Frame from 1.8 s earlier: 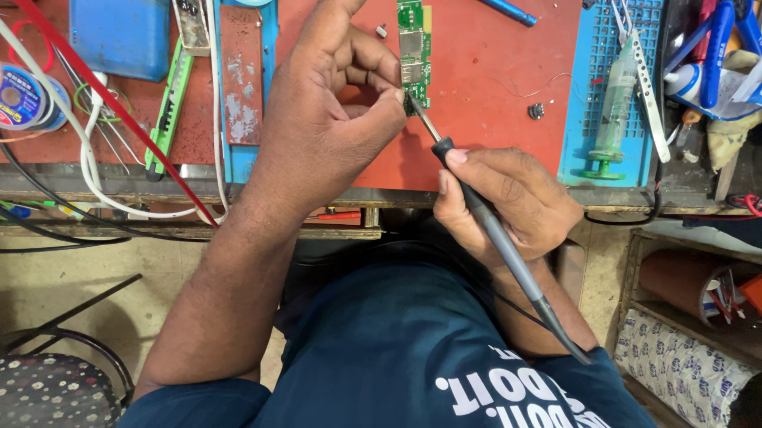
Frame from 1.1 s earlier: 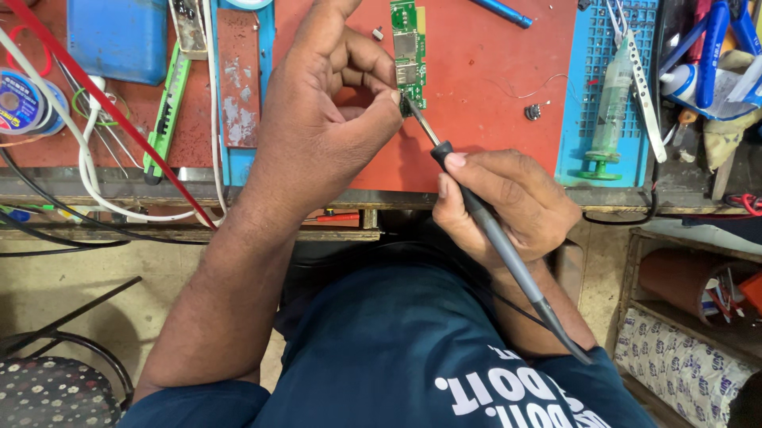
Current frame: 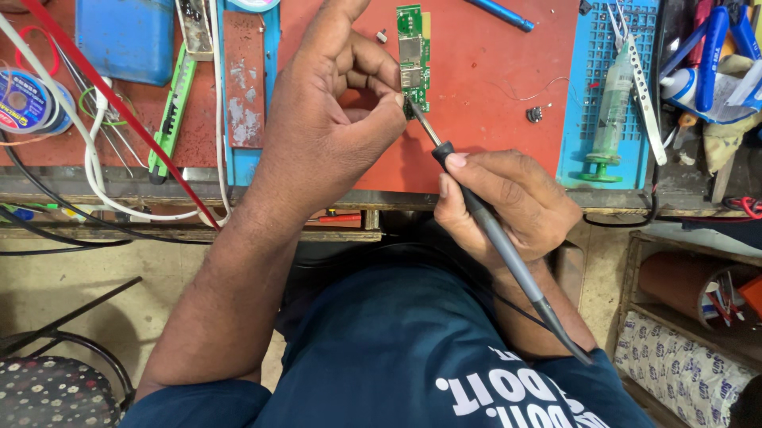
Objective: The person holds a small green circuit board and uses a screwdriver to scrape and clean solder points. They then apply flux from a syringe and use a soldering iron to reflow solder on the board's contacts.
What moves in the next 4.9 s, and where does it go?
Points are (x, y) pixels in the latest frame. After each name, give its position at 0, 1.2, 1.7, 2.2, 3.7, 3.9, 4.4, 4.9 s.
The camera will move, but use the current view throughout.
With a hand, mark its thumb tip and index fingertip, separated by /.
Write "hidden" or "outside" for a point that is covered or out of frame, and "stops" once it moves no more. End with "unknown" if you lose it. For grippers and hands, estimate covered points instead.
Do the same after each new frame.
small green circuit board: (413, 61) (412, 61) (415, 63) (422, 71) (407, 122) (405, 119) (405, 124) (395, 119)
grey soldering iron: (493, 229) (495, 231) (496, 233) (596, 260) (543, 233) (542, 231) (551, 234) (539, 249)
left hand: (402, 95)/outside (398, 97)/outside (400, 96)/outside (397, 111)/outside (410, 142)/(414, 103) (407, 138)/(413, 103) (405, 141)/(403, 123) (390, 149)/(414, 133)
right hand: (438, 176)/(458, 157) (441, 176)/(460, 160) (442, 177)/(459, 160) (571, 216)/(566, 195) (511, 160)/(525, 138) (508, 159)/(522, 137) (515, 172)/(526, 152) (475, 199)/(488, 175)

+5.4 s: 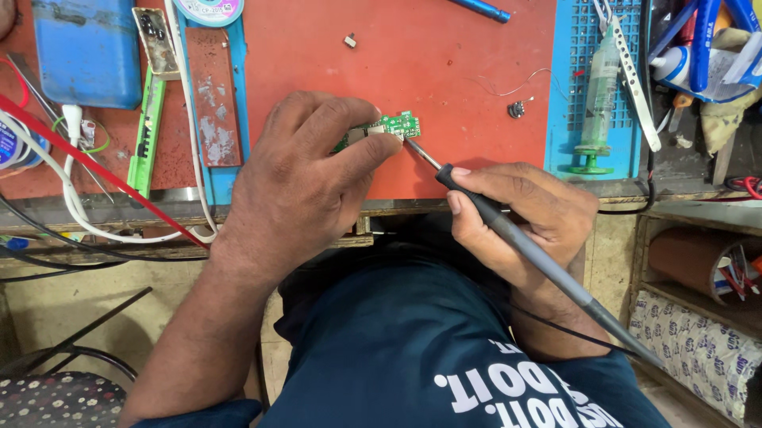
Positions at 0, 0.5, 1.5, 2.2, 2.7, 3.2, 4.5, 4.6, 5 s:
grey soldering iron: (526, 247) (525, 249) (524, 249) (538, 245) (529, 248) (538, 253) (553, 242) (555, 239) (517, 245)
left hand: (363, 162)/(390, 140) (367, 163)/(391, 140) (363, 161)/(390, 138) (370, 153)/(388, 136) (384, 149)/(370, 118) (386, 151)/(364, 115) (393, 169)/(370, 122) (383, 173)/(387, 83) (370, 187)/(368, 43)
right hand: (450, 200)/(460, 172) (450, 201)/(458, 173) (450, 201)/(458, 176) (461, 194)/(473, 169) (452, 199)/(461, 172) (464, 201)/(474, 180) (496, 186)/(491, 165) (489, 182)/(489, 165) (442, 187)/(456, 165)

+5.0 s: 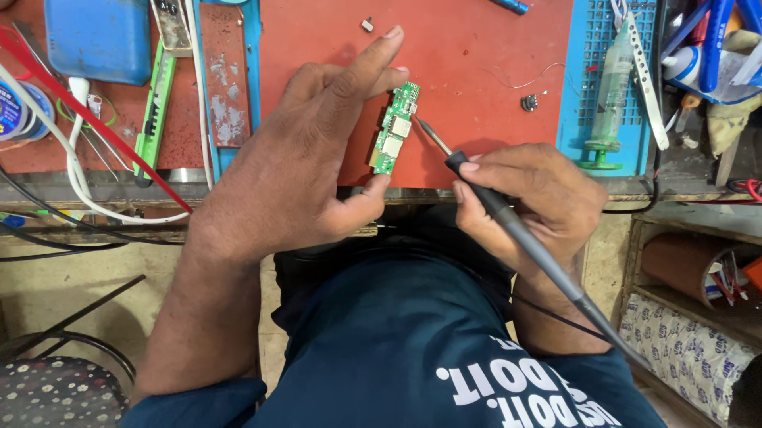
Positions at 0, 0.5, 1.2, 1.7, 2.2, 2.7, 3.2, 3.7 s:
small green circuit board: (395, 128) (399, 131) (399, 132) (400, 131) (401, 132) (405, 128) (415, 112) (416, 110)
grey soldering iron: (530, 244) (522, 240) (518, 241) (518, 241) (519, 242) (572, 231) (579, 221) (528, 229)
left hand: (380, 180)/(391, 28) (388, 182)/(386, 33) (388, 180)/(386, 31) (386, 183)/(388, 33) (390, 181)/(392, 34) (418, 185)/(387, 16) (381, 127)/(376, 44) (385, 138)/(370, 91)
right hand: (454, 182)/(470, 160) (453, 184)/(468, 166) (451, 188)/(463, 169) (452, 188)/(466, 170) (453, 186)/(470, 172) (520, 183)/(518, 169) (526, 172)/(547, 147) (461, 185)/(476, 160)

